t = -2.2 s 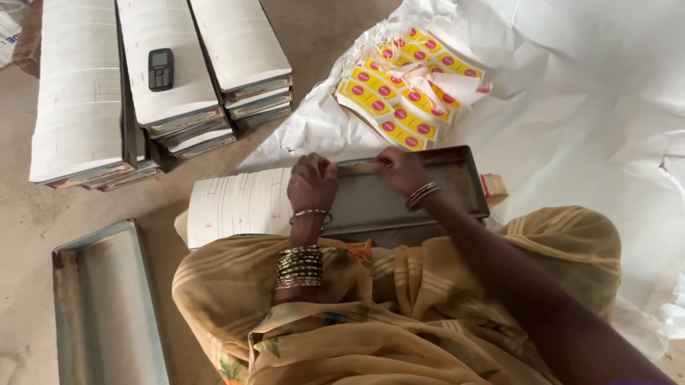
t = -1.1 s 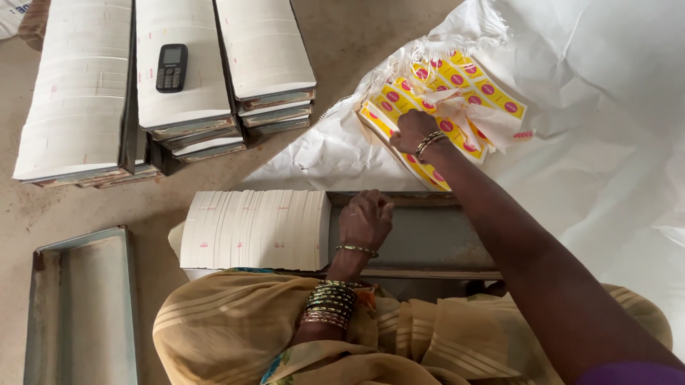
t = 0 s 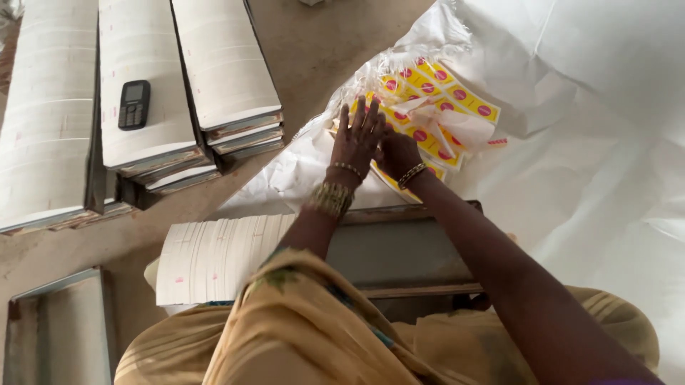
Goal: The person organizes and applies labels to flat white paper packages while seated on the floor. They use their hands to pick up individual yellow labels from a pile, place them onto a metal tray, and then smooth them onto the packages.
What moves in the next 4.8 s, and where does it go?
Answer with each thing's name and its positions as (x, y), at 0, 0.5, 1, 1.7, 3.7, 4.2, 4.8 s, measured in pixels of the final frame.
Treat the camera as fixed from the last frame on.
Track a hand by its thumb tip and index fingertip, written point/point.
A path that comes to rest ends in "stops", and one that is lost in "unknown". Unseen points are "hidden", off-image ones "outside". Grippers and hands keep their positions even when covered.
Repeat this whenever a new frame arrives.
single curved white-backed label: hidden hidden hidden hidden (486, 174) (456, 175) (456, 179)
left hand: (375, 140)/(377, 118) (375, 141)/(376, 141) (374, 141)/(370, 142) (313, 147)/(313, 137) unknown
right hand: (374, 149)/(379, 143) (413, 147)/(406, 136) (406, 166)/(398, 146) (407, 156)/(407, 150) (496, 176)/(489, 179) (464, 178)/(463, 181) (448, 182)/(451, 186)

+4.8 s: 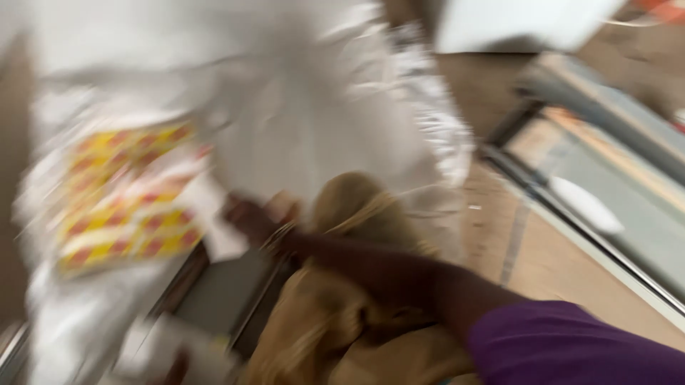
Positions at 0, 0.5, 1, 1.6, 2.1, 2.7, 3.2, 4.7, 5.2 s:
small bunch of curved white-backed labels: hidden (177, 331) (166, 336) (121, 359) (154, 335) outside outside outside outside
single curved white-backed label: (212, 217) (199, 242) (170, 285) (200, 234) (172, 324) hidden hidden hidden hidden
curved yellow label with pink circles: hidden (136, 361) (134, 364) (192, 353) (185, 357) (177, 364) (168, 356) (189, 308) (173, 317)
left hand: (232, 312)/(218, 312) (181, 323)/(172, 330) (164, 323)/(167, 327) (107, 352)/(110, 358) (145, 327)/(153, 319) (50, 384)/(74, 372) outside outside outside
right hand: (208, 226)/(216, 223) (205, 240)/(211, 237) (177, 284)/(183, 272) (214, 227)/(204, 218) (175, 339)/(151, 289) (179, 315)/(176, 302) (193, 369)/(179, 326) (223, 315)/(214, 286) (189, 326)/(175, 299)

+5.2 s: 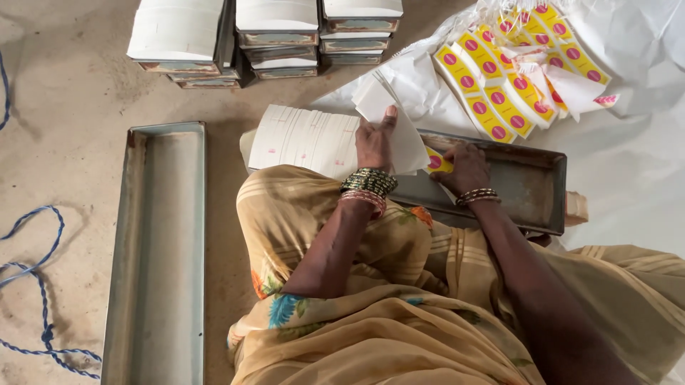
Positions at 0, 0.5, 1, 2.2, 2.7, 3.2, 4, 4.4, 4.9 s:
small bunch of curved white-backed labels: (390, 124) (395, 126) (394, 126) (415, 148) (421, 156) (431, 157) (481, 147) (455, 168) (466, 167)
curved yellow label with pink circles: (435, 163) (438, 162) (434, 164) (507, 156) (513, 138) (443, 153) hidden hidden hidden
left hand: (392, 108)/(389, 109) (398, 109)/(395, 109) (396, 108)/(392, 109) (421, 131)/(414, 132) (429, 140)/(423, 143) (427, 147)/(427, 148) (468, 143)/(441, 122) (445, 182)/(461, 144) (435, 177)/(436, 159)
right hand: (432, 177)/(448, 158) (429, 165)/(430, 140) (424, 178)/(430, 158) (515, 132)/(530, 120) (526, 151)/(517, 141) (459, 167)/(455, 174) (493, 163)/(500, 151) (466, 189)/(464, 159) (477, 169)/(487, 148)

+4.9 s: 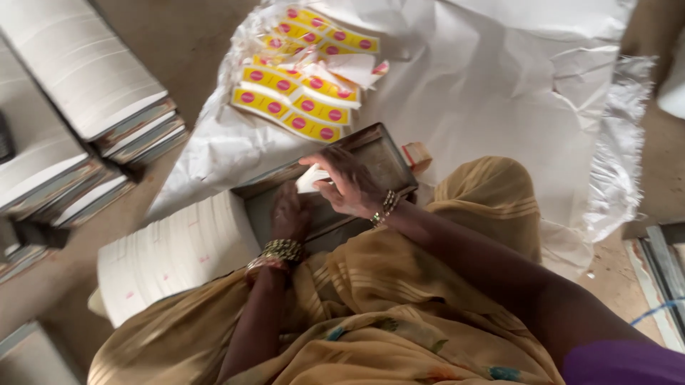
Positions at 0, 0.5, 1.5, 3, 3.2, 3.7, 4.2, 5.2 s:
small bunch of curved white-backed labels: (314, 180) (309, 191) (312, 196) (230, 235) (234, 231) (237, 231) (235, 231) hidden
left hand: (303, 197)/(292, 182) (302, 206)/(297, 189) (304, 211)/(300, 200) (164, 206)/(161, 208) (166, 205)/(167, 208) (173, 206)/(171, 207) (190, 207)/(186, 214) (360, 252)/(353, 252)
right hand: (314, 183)/(307, 162) (337, 192)/(319, 170) (336, 196)/(319, 176) (228, 214)/(251, 187) (227, 212)/(244, 179) (220, 212)/(225, 184) (264, 206)/(264, 181) (366, 189)/(371, 180)

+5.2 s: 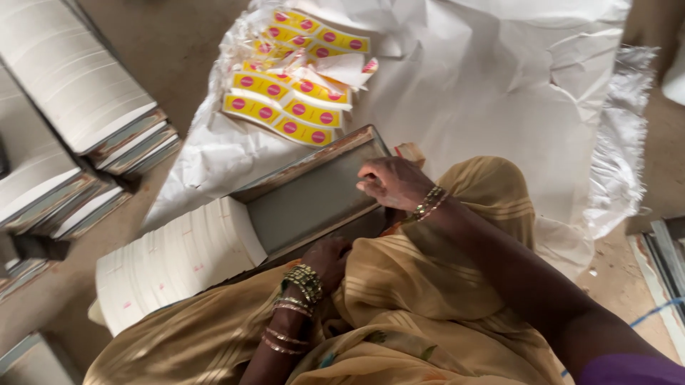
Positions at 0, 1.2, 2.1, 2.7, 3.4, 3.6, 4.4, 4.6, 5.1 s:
curved yellow label with pink circles: hidden hidden (260, 206) (260, 206) (260, 206) (270, 210) (246, 219) (232, 233) hidden
bunch of white and pink paper trimmings: (332, 70) (280, 8) (271, 41) (265, 62) (307, 74) stops
left hand: (356, 251)/(350, 251) (369, 286)/(363, 283) unknown
right hand: (360, 187)/(365, 178) outside (205, 99)/(217, 76) (258, 128)/(273, 129) (291, 185)/(300, 177) (265, 192)/(280, 166) (240, 193)/(254, 180) (232, 212)/(252, 203) (258, 155)/(271, 139)

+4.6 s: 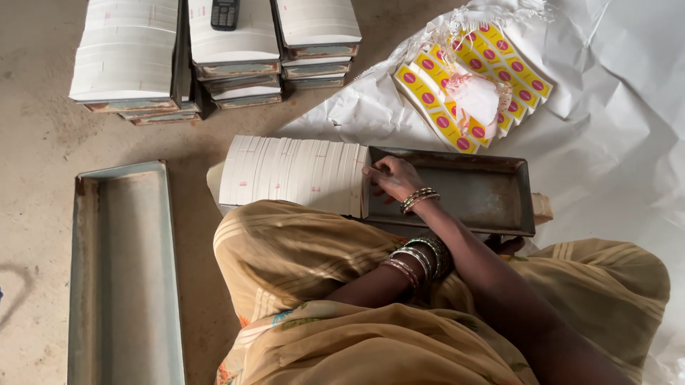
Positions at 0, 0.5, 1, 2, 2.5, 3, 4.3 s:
bunch of white and pink paper trimmings: (475, 98) (475, 98) (468, 84) (404, 12) (496, 76) (471, 85) hidden
left hand: (363, 291)/(364, 284) (366, 293)/(367, 288) (457, 244)/(451, 242) (395, 32)/(393, 41) (424, 61)/(395, 27) (417, 55)/(425, 26) (394, 56)/(373, 35)
right hand: (363, 169)/(375, 172) (406, 137)/(418, 130) (475, 95)/(484, 87) (507, 31)/(498, 39) (540, 74)/(533, 81) (475, 95)/(488, 82) (529, 59)/(531, 63)

